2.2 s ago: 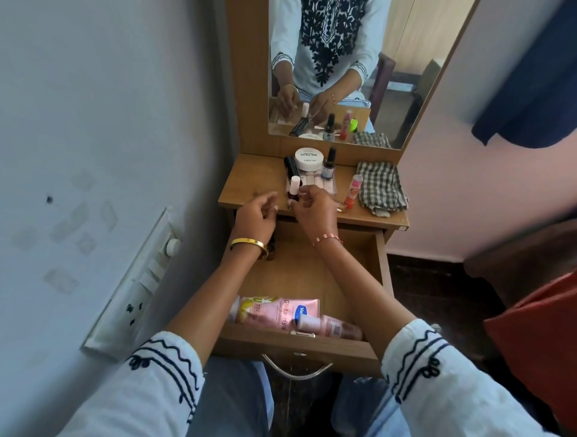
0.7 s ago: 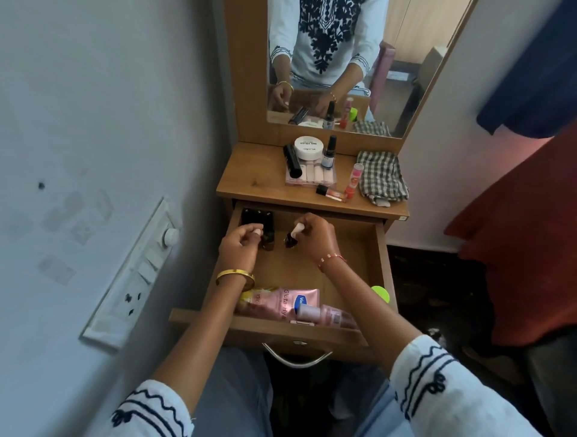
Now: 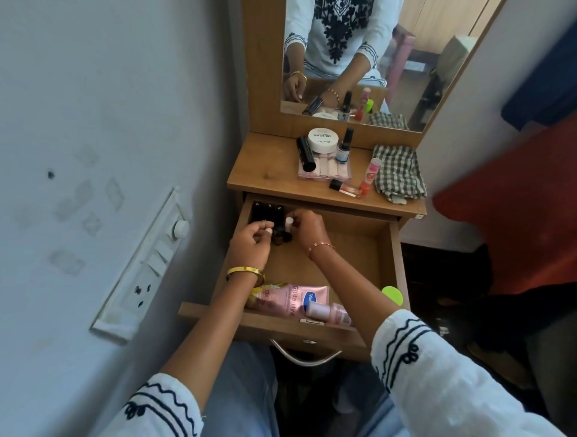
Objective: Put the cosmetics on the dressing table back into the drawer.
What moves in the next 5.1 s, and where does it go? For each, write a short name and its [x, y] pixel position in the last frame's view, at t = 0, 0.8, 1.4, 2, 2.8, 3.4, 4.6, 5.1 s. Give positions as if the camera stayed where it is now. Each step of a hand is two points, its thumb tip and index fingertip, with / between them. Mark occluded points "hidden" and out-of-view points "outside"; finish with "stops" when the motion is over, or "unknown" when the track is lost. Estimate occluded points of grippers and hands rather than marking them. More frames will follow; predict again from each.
black cosmetic tube: [306, 154] [305, 153] [286, 162] [267, 177] [267, 183] [267, 223] [236, 241] [246, 246]
round white jar: [323, 141] [323, 141] [323, 141] [322, 135] [300, 158] [293, 212] [265, 259] [261, 256]
left hand: [267, 228]/[272, 222] [276, 171]/[284, 165] [278, 164]/[282, 167] [266, 169]/[262, 169] [267, 176]/[261, 174] [265, 210]/[276, 207] [241, 232]/[230, 222] [248, 236]/[241, 221]
right hand: [292, 228]/[287, 217] [308, 157]/[315, 149] [300, 167]/[307, 162] [312, 151]/[311, 142] [287, 165]/[302, 146] [277, 222]/[294, 193] [272, 253]/[278, 253] [273, 247]/[271, 245]

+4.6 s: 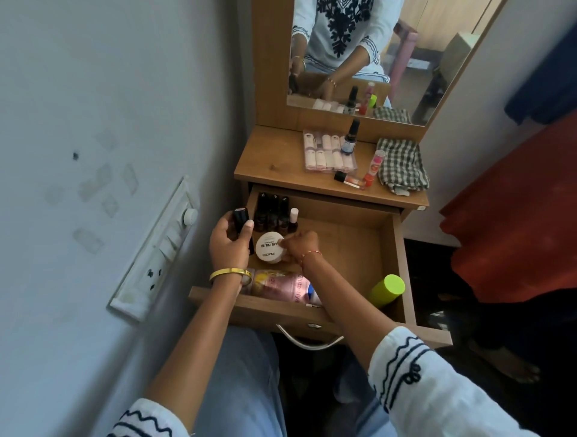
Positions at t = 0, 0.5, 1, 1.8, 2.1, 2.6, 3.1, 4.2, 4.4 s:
black cosmetic tube: [243, 229] [252, 234] [274, 241] [288, 244] [294, 250] [311, 240] [371, 226] [383, 228] hidden
left hand: [248, 220]/[238, 211] [255, 223]/[249, 209] [278, 235]/[272, 218] [276, 245]/[278, 232] [283, 249]/[282, 228] [289, 237]/[296, 234] [322, 243]/[326, 240] [320, 243]/[326, 242] [324, 241]/[331, 239]
right hand: [278, 242]/[284, 242] [279, 236]/[276, 234] [275, 226]/[276, 216] [302, 238]/[304, 234] [288, 258]/[288, 241] [297, 244]/[309, 227] [368, 225]/[370, 212] [384, 223]/[382, 213] [380, 214]/[378, 211]

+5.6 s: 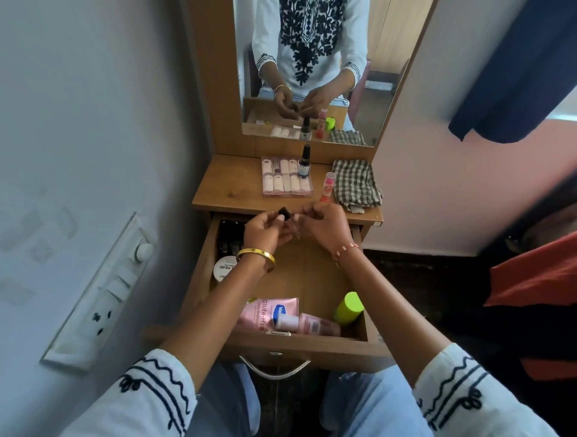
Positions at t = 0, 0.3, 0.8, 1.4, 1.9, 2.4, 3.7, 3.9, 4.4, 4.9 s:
peach lip gloss with black cap: [290, 221] [286, 230] [282, 247] [272, 269] [273, 270] [276, 270] [284, 271] [285, 270] [270, 269] [297, 259]
pink and red lip balm tube: [327, 187] [327, 190] [315, 201] [296, 262] [296, 269] [329, 252] [346, 254] stops
left hand: [281, 217]/[282, 213] [276, 223]/[279, 218] [271, 240]/[276, 233] [264, 264]/[272, 256] [266, 262]/[271, 255] [269, 262]/[275, 256] [282, 265]/[283, 255] [281, 265]/[282, 255] [265, 261]/[267, 255] [280, 272]/[282, 267]
right hand: [296, 215]/[296, 212] [332, 185]/[337, 165] [316, 196]/[317, 193] [303, 256]/[300, 242] [305, 260]/[305, 251] [339, 243]/[338, 237] [299, 260]/[293, 255] [298, 265]/[287, 257] [281, 274]/[282, 268] [310, 256]/[307, 249]

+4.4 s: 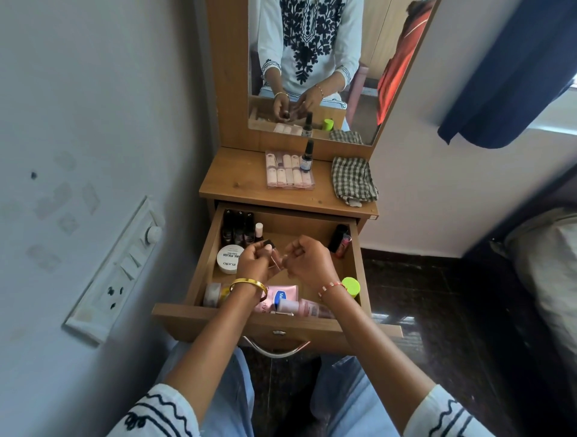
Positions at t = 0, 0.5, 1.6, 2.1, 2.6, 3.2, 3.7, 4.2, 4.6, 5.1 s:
peach lip gloss with black cap: [273, 255] [299, 246] [327, 245] stops
small bottle with tall black cap: [307, 156] [307, 156] [307, 156] [307, 156] [307, 156] [305, 160] [304, 210] [332, 270] [338, 277] [339, 278]
left hand: [268, 248]/[270, 242] [282, 258]/[284, 253] [278, 256]/[284, 253] [279, 256]/[286, 253] [281, 221]/[289, 219] [278, 181]/[284, 178] [292, 209]/[297, 211] [284, 258]/[292, 257] [283, 257]/[291, 257] [283, 252]/[291, 251]
right hand: [284, 259]/[285, 253] [311, 243]/[309, 237] [328, 234]/[326, 231] [326, 235]/[323, 230] [318, 174]/[317, 172] [306, 154]/[309, 154] [308, 203]/[311, 194] [336, 260]/[333, 257] [340, 259]/[339, 258] [321, 237]/[325, 237]

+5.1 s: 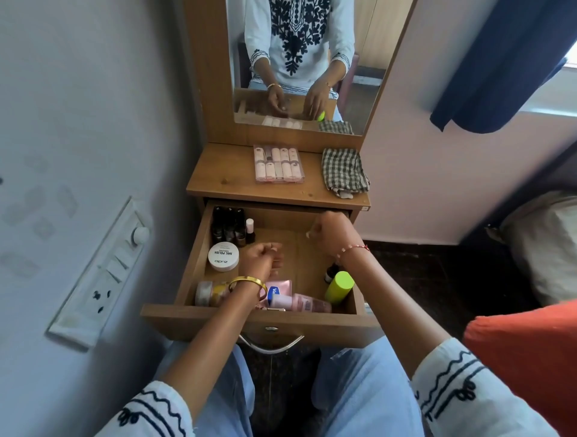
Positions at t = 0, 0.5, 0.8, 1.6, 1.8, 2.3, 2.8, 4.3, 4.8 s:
clear box of pale pink lipsticks: [278, 164] [277, 163] [276, 164] [277, 193] [275, 223] [278, 256] [279, 253] [285, 250] [284, 250]
left hand: [273, 248]/[282, 247] [250, 175]/[254, 169] [254, 174]/[251, 167] [256, 210]/[257, 207] [254, 239]/[258, 234] [258, 262]/[263, 266] [259, 259]/[257, 259] [266, 265]/[266, 249] [264, 257]/[264, 242]
right hand: [312, 231]/[317, 231] [300, 170]/[308, 167] [291, 168]/[301, 174] [300, 198]/[310, 196] [299, 230]/[306, 225] [296, 262]/[304, 258] [297, 266]/[307, 256] [291, 267]/[293, 257] [292, 265]/[297, 251]

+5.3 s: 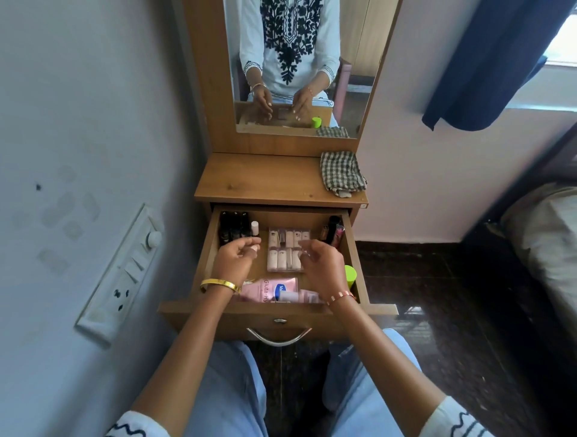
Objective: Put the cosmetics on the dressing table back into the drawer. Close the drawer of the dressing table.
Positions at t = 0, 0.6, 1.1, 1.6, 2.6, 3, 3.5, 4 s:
wooden drawer with metal handle: [280, 271] [281, 272] [281, 273] [281, 273] [281, 247] [281, 237] [280, 227] [281, 222]
left hand: [252, 248]/[259, 240] [269, 302]/[275, 298] [260, 299]/[267, 295] [227, 312]/[230, 315] [243, 258]/[237, 268] [245, 237]/[240, 250] [248, 217]/[252, 224] [244, 211]/[253, 209]
right hand: [304, 251]/[302, 238] [301, 326]/[300, 303] [301, 321]/[301, 303] [327, 312]/[326, 318] [331, 263]/[340, 272] [328, 240]/[335, 252] [323, 212]/[330, 229] [322, 216]/[329, 216]

